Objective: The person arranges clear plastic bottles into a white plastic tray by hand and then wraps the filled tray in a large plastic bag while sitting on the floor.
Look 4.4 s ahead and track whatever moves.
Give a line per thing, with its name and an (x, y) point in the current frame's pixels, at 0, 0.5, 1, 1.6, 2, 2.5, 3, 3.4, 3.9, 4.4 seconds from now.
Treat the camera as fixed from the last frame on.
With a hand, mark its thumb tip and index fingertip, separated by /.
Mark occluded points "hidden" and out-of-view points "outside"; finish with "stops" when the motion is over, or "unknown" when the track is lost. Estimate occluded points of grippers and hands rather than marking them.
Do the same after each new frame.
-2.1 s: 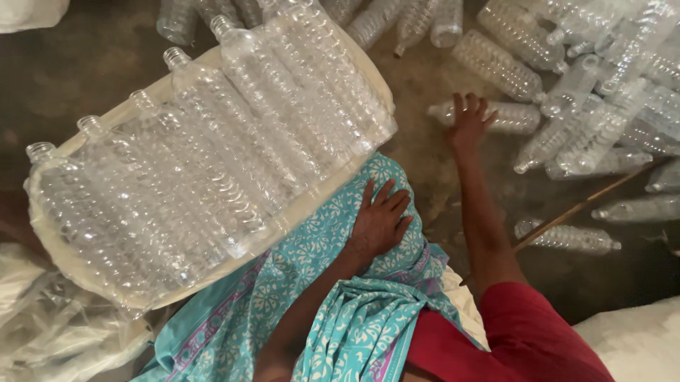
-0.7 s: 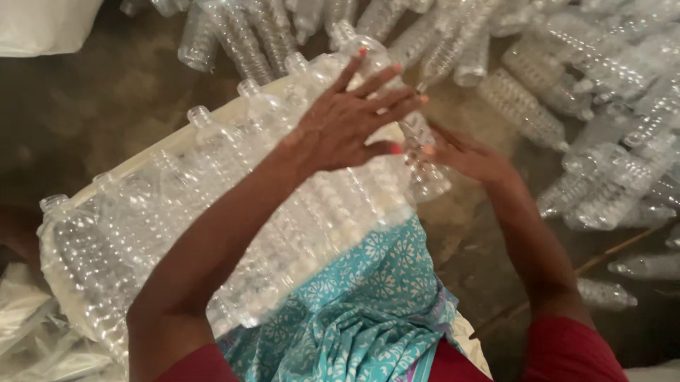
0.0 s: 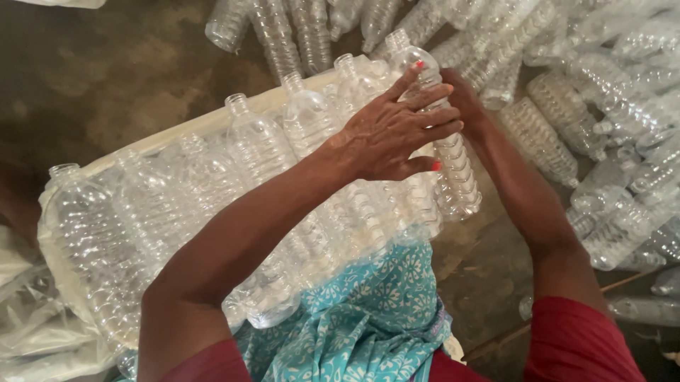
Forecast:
white-rimmed plastic bag packed with bottles: (239, 202) (241, 205) (243, 201) (248, 196) (251, 190) (253, 189) (264, 200) (272, 206) stops
clear plastic bottle: (438, 127) (437, 129) (433, 125) (432, 122) (433, 124) (437, 133) (452, 143) (457, 150) stops
right hand: (437, 75)/(417, 67) (434, 70)/(416, 61) (406, 46)/(387, 33) (412, 37)/(387, 27) (419, 25)/(403, 8) (422, 47)/(420, 12) (462, 132)/(450, 128) (474, 183)/(471, 170) (493, 178)/(462, 170) (493, 189)/(476, 182)

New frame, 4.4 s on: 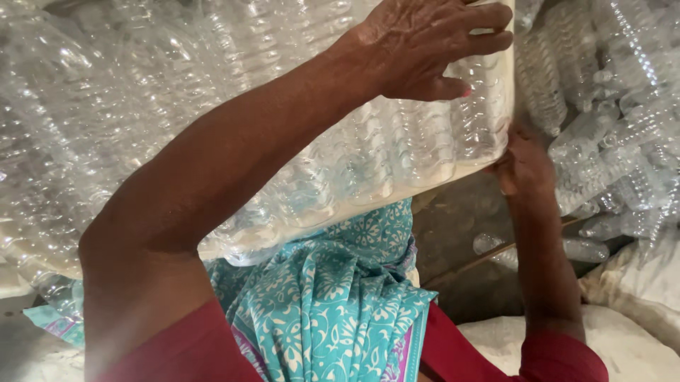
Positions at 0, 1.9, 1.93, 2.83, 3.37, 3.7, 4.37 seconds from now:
white-rimmed plastic bag packed with bottles: (250, 122) (250, 109) (252, 102) (267, 65) stops
clear plastic bottle: (483, 74) (475, 106) (475, 106) hidden hidden hidden hidden
clear plastic bottle: (501, 253) hidden hidden (474, 252) (403, 258) (352, 224) (354, 156)
clear plastic bottle: hidden hidden hidden hidden (604, 230) (553, 191) (550, 141)
left hand: (464, 90)/(508, 36) (449, 98)/(466, 42) (446, 97)/(460, 43) (433, 143)/(467, 104) (391, 287)/(421, 245) (355, 272)/(355, 220) (358, 286)/(336, 202)
right hand: (507, 129)/(486, 121) (475, 24)/(468, 12) (475, 24)/(468, 12) (482, 240)/(512, 245) (502, 231)/(540, 222) (511, 190)/(545, 189) (511, 181)/(536, 156)

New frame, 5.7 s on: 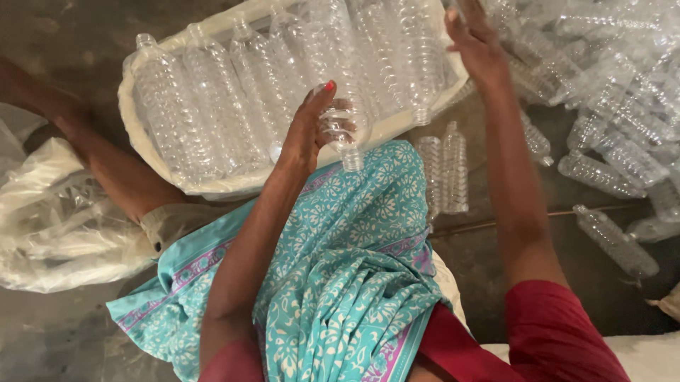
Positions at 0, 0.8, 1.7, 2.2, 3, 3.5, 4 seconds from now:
clear plastic bottle: (338, 80) (355, 98) (310, 116) (310, 116) (310, 116) hidden hidden
pair of clear plastic bottles: (442, 173) (442, 173) (468, 191) (478, 107) (496, 224) (68, 319) (29, 357)
clear plastic bottle: hidden hidden (571, 181) (543, 145) (579, 256) (357, 114) (324, 98)
left hand: (329, 85)/(336, 88) (368, 97)/(328, 75) (453, 209)/(460, 177) (473, 136)/(459, 114) (454, 258)/(479, 198) (135, 314)/(180, 203) (146, 298)/(174, 189)
right hand: (446, 20)/outside (484, 107)/(490, 98) (536, 202)/(560, 175) (537, 163)/(548, 135) (506, 218)/(518, 199) (348, 109)/(371, 54) (279, 88)/(310, 59)

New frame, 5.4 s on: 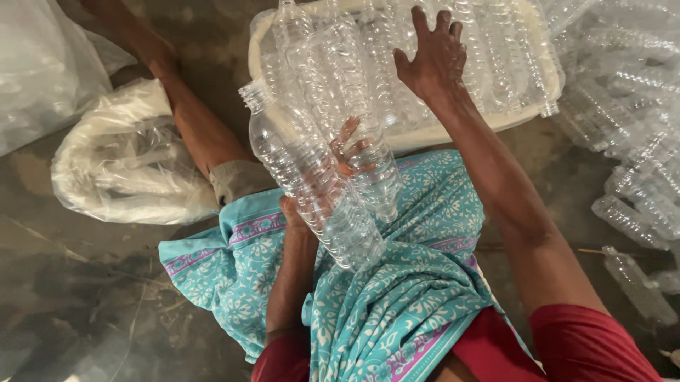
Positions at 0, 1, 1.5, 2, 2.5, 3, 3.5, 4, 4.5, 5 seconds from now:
pair of clear plastic bottles: (329, 154) (216, 218) (330, 71) (343, 75) (356, 80) (367, 84) stops
clear plastic bottle: (441, 58) (482, 61) (482, 61) (482, 61) (482, 61) (482, 61) (482, 61) (482, 61) hidden hidden
clear plastic bottle: (641, 286) (641, 286) (641, 286) (641, 286) outside (662, 302) outside (374, 121) (327, 74) (314, 54)
left hand: (334, 183)/(342, 120) (255, 235)/(248, 169) (306, 81)/(351, 54) (369, 113)/(400, 87) unknown
right hand: (397, 55)/(418, 7) (357, 30)/outside (590, 128)/(599, 118) (541, 264)/(554, 250) (646, 303)/outside (606, 289)/(625, 262) (631, 178)/(664, 164) (406, 188)/(390, 220) (401, 89)/(380, 58) (333, 112)/(286, 97)

